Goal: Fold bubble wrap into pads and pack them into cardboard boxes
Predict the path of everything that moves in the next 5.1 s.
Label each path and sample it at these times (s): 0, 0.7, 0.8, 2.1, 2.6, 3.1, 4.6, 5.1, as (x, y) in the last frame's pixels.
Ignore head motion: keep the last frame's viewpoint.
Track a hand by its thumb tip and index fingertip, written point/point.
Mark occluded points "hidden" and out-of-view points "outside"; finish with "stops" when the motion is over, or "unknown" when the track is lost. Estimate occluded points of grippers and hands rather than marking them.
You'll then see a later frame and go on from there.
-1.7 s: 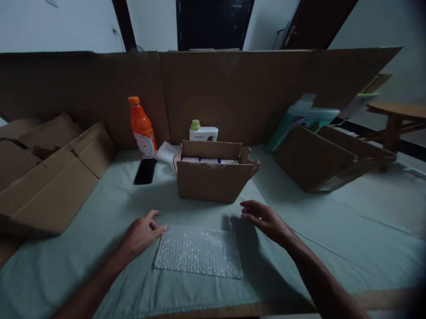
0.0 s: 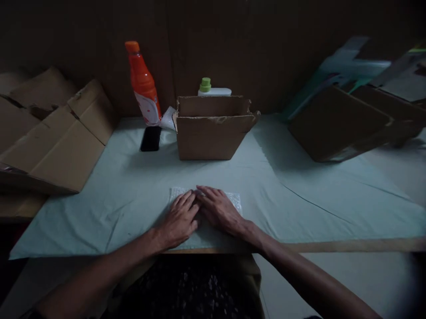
small cardboard box with white packs: (212, 129) (212, 129) (212, 129) (212, 129) (212, 129) (212, 129) (104, 172) (99, 154)
flat bubble wrap sheet: (205, 204) (203, 207) (204, 208) (217, 115) (215, 118) (213, 118) (99, 93) (99, 93)
left hand: (195, 217)/(203, 200) (174, 200)/(174, 202) (175, 200)/(177, 199) (188, 117)/(192, 121) (192, 121)/(189, 124) (195, 108)/(194, 113) (103, 201)/(84, 195) (120, 190)/(86, 184)
right hand: (207, 204)/(198, 195) (231, 201)/(230, 199) (233, 198)/(232, 199) (246, 117)/(238, 122) (240, 118)/(244, 123) (236, 107)/(237, 114) (139, 158)/(140, 135) (137, 173)/(134, 154)

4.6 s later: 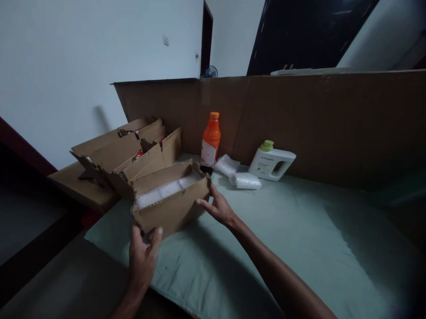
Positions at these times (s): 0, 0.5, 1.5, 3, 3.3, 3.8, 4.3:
small cardboard box with white packs: (170, 200) (167, 183) (176, 156) (181, 151) stops
left hand: (161, 225)/(147, 212) (174, 220)/(151, 204) (189, 190)/(179, 174) (208, 187)/(202, 174) (210, 188)/(204, 174) (197, 186)/(193, 175) (183, 205)/(183, 200)
right hand: (199, 198)/(202, 178) (184, 207)/(186, 188) (182, 211)/(179, 196) (185, 214)/(180, 211) (185, 213)/(180, 209) (184, 214)/(186, 220) (177, 236)/(170, 230)

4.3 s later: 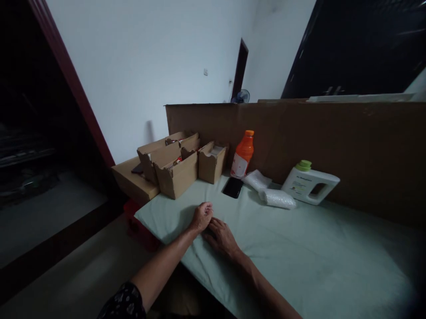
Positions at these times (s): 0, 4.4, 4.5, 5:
cardboard box with red packets: hidden (406, 274) (393, 260) (348, 237)
left hand: (212, 209)/(212, 205) (310, 278)/(297, 229) (307, 268)/(292, 221) (261, 222)/(270, 210)
right hand: (206, 234)/(200, 228) outside (392, 317)/(404, 316) (355, 281)/(367, 283)

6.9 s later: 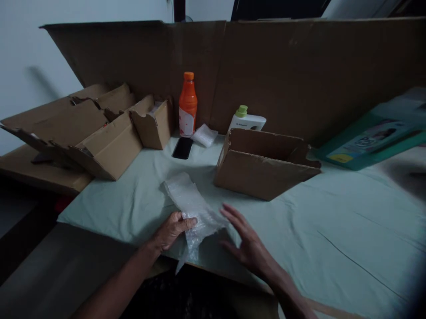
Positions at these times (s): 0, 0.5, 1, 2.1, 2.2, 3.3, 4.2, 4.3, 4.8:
cardboard box with red packets: (263, 166) (263, 166) (263, 166) (259, 163) (245, 160) (238, 156) stops
long bubble wrap strip: (190, 202) (248, 204) (244, 212) (243, 211) (243, 211) (220, 245) (208, 231) (208, 230) (206, 226)
short bubble wrap piece: (194, 237) (170, 212) hidden (202, 135) stops
left hand: (198, 220)/(200, 222) (169, 197)/(169, 198) unknown
right hand: (227, 236)/(223, 216) (283, 212)/(278, 217) (279, 226)/(273, 224) (269, 185)/(271, 180) (258, 182)/(260, 174) (238, 282)/(228, 272) (220, 264)/(211, 253) (220, 262)/(209, 255) (213, 257)/(204, 255)

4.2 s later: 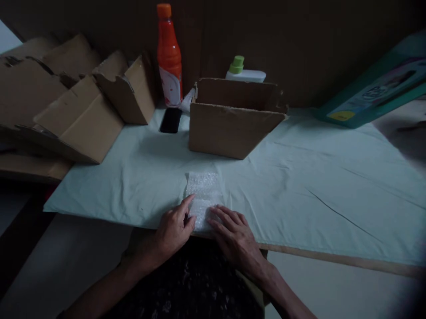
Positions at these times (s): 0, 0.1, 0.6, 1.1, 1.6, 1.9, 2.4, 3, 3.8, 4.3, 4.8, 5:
cardboard box with red packets: (233, 119) (233, 119) (233, 119) (233, 119) (233, 119) (233, 119) (233, 119) (233, 119) (234, 114) (233, 110) (235, 106) (234, 105)
long bubble wrap strip: (203, 202) (202, 201) (200, 198) (200, 193) (198, 194) (195, 191) (198, 201) (212, 211) (306, 84) (271, 111) (252, 124) (247, 128)
left hand: (191, 216)/(195, 195) (189, 216)/(193, 195) (187, 225)/(196, 218) (192, 206)/(195, 195) (188, 198)/(193, 191) (182, 203)/(183, 190) (199, 207)/(201, 198) (206, 216)/(211, 216) (202, 127)/(206, 123) (205, 133)/(209, 128) (206, 132)/(209, 122) (203, 128)/(188, 96)
right hand: (216, 229)/(207, 221) (216, 228)/(206, 223) (209, 224)/(199, 224) (207, 214)/(199, 210) (207, 210)/(200, 203) (205, 198)/(201, 192) (206, 210)/(208, 192) (218, 211)/(217, 200) (319, 72)/(332, 90) (251, 109)/(253, 114) unknown

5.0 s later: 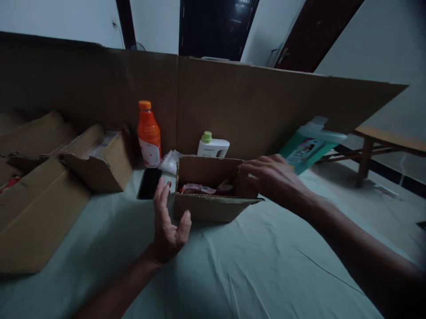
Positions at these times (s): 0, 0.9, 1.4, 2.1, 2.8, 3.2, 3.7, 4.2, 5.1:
cardboard box with red packets: (214, 191) (222, 219) (75, 233) (63, 206) (47, 217) stops
left hand: (187, 211)/(169, 185) (200, 264)/(176, 225) (83, 312)/(40, 305) (91, 271)/(61, 262) (92, 291)/(86, 271) (89, 298)/(97, 279) (88, 294)/(99, 275) (89, 298)/(101, 279) (90, 297)/(102, 278)
right hand: (246, 179)/(242, 177) (246, 232)/(246, 230) (129, 223)/(131, 201) (114, 239)/(105, 214) (105, 299)/(99, 281) outside (184, 315)/(174, 302) (183, 311)/(174, 301) outside/(176, 311)

